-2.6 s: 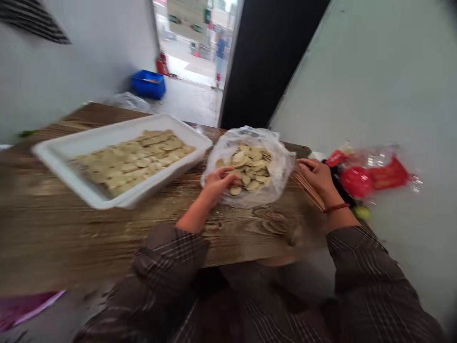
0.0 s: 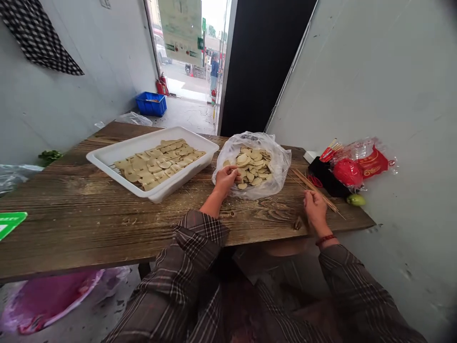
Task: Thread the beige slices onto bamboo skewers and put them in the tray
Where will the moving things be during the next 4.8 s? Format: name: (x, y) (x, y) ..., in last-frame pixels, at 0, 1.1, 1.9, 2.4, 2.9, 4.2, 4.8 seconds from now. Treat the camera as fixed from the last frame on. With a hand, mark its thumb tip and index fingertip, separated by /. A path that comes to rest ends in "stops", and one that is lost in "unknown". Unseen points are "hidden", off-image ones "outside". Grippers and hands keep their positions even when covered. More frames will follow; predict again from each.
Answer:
bamboo skewer: (308, 193) (274, 183) (276, 182) (274, 185) (268, 188) (259, 186) (260, 194)
beige slice: hidden (245, 157) (242, 166) (236, 172) (234, 173) (234, 169) (234, 168)
left hand: (240, 169)/(238, 169) (244, 167)/(241, 159) (244, 165)/(242, 164) (234, 169)/(234, 168) (232, 178)/(230, 175) (234, 167)/(228, 169) (234, 166)/(227, 165)
right hand: (308, 190)/(303, 193) (267, 162)/(265, 162) (270, 163)/(268, 162) (268, 166)/(263, 164) (259, 173)/(251, 171) (254, 180)/(246, 177) (250, 187)/(241, 184)

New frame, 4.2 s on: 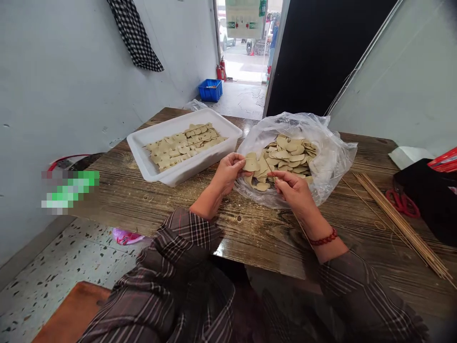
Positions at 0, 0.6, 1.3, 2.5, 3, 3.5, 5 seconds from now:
bamboo skewer: (281, 191) (279, 202) (279, 200) (277, 196) stops
left hand: (250, 161)/(244, 161) (248, 159)/(242, 157) (251, 161)/(246, 159) (250, 160)/(246, 158) (249, 160)/(246, 160) (253, 160)/(247, 161) (261, 169)/(255, 167)
right hand: (275, 181)/(266, 175) (267, 189)/(257, 182) (268, 188)/(260, 182) (267, 188)/(260, 181) (267, 189)/(258, 181) (268, 187)/(259, 180) (268, 184)/(262, 181)

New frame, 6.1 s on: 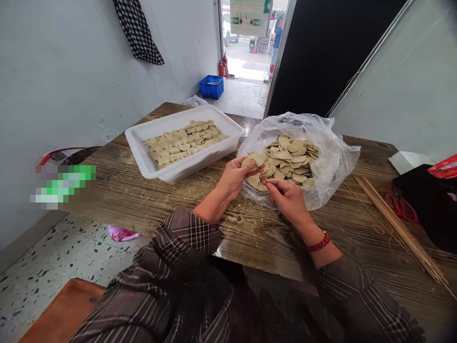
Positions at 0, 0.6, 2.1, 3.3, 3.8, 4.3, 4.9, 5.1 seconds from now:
bamboo skewer: (279, 198) (276, 182) (272, 184) (268, 186) stops
beige slice: (253, 164) (267, 169) (262, 174) (259, 179) (259, 178) (260, 177) (258, 178) (257, 179)
left hand: (261, 162)/(259, 161) (270, 169)/(270, 165) (243, 155)/(240, 154) (242, 154)/(239, 154) (244, 157)/(243, 156) (246, 157)/(243, 156) (243, 154)/(239, 155) (243, 155)/(238, 155)
right hand: (267, 184)/(261, 186) (275, 179)/(273, 185) (270, 185)/(267, 188) (268, 187)/(265, 190) stops

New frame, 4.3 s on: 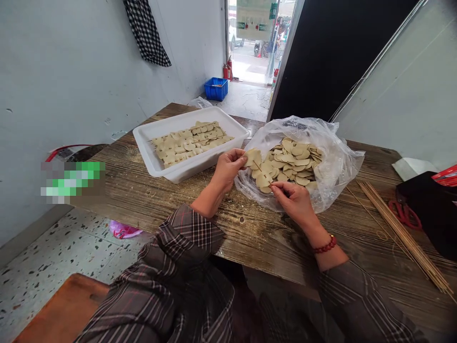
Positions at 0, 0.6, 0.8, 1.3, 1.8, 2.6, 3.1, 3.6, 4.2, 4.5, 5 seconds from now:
beige slice: (252, 158) (251, 158) (250, 158) (251, 158) (252, 159) (256, 161) (259, 161) (254, 158) (255, 162) (257, 163) (262, 167)
left hand: (250, 158)/(248, 158) (248, 155)/(244, 156) (248, 156)/(243, 156) (247, 157)/(243, 157) (251, 157)/(245, 158) (257, 162)/(251, 162) (262, 165)/(261, 165) (258, 160)/(256, 157) (259, 162)/(261, 162) (262, 165)/(263, 164) (269, 166)/(268, 168)

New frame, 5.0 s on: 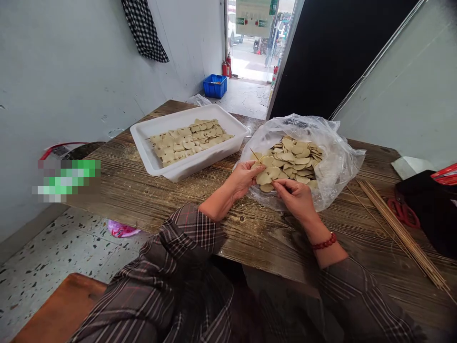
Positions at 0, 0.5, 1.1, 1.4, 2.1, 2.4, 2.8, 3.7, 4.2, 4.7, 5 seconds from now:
bamboo skewer: (275, 183) (292, 171) (289, 173) (287, 173) (274, 184) stops
beige slice: (268, 175) (285, 163) (282, 165) (280, 165) (266, 178) stops
beige slice: (263, 166) (282, 154) (278, 156) (276, 156) (258, 169) stops
beige slice: hidden (257, 158) (256, 159) (253, 158) (242, 148) (240, 148) (242, 148) (242, 151) (244, 151) (248, 151) (249, 151)
left hand: (270, 165)/(268, 167) (259, 173)/(260, 167) (256, 165)/(255, 169) (251, 161)/(250, 161) (239, 149)/(237, 146) (238, 149)/(234, 147) (240, 149)/(235, 147) (243, 151)/(238, 151) (243, 150)/(238, 151) (246, 152)/(241, 152) (247, 155)/(243, 155)
right hand: (275, 184)/(271, 186) (293, 174)/(289, 174) (289, 175)/(285, 175) (288, 176)/(284, 176) (276, 188)/(271, 187) stops

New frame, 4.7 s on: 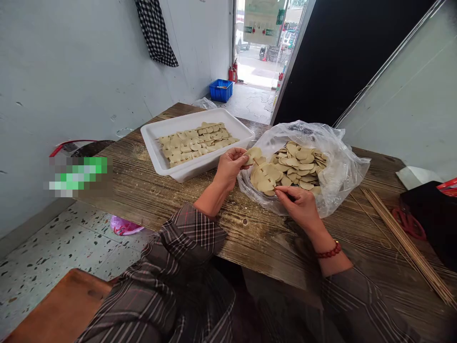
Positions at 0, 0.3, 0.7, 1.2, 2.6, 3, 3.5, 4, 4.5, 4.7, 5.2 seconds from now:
bamboo skewer: (276, 189) (276, 189) (277, 188) (272, 190) (276, 186) (275, 186) (273, 188) (272, 189) (274, 187) (277, 185) (292, 176)
beige slice: (267, 183) (267, 183) (268, 180) (262, 180) (267, 177) (266, 176) (261, 177) (261, 179) (264, 179) (266, 177) (286, 165)
beige slice: (260, 173) (260, 174) (262, 171) (257, 170) (262, 168) (261, 166) (256, 167) (258, 169) (261, 168) (263, 167) (284, 156)
beige slice: (253, 154) (255, 155) (257, 157) (252, 156) (258, 158) (257, 154) (251, 154) (254, 158) (259, 158) (259, 158) (284, 145)
left hand: (252, 156)/(246, 155) (252, 158)/(248, 158) (254, 155)/(253, 155) (255, 156)/(257, 153) (256, 157)/(260, 159) (259, 156)/(267, 156) (255, 153)/(261, 152) (260, 156)/(264, 155) (264, 155)/(268, 155) (262, 154)/(269, 155) (259, 165)/(259, 163)
right hand: (277, 192)/(272, 192) (277, 192)/(272, 192) (277, 191)/(273, 191) (274, 193)/(268, 192) (278, 190)/(272, 190) (277, 189)/(272, 188) (274, 191)/(268, 190) (274, 191)/(269, 193) (275, 188)/(269, 191) (277, 187)/(270, 189) (295, 179)/(288, 177)

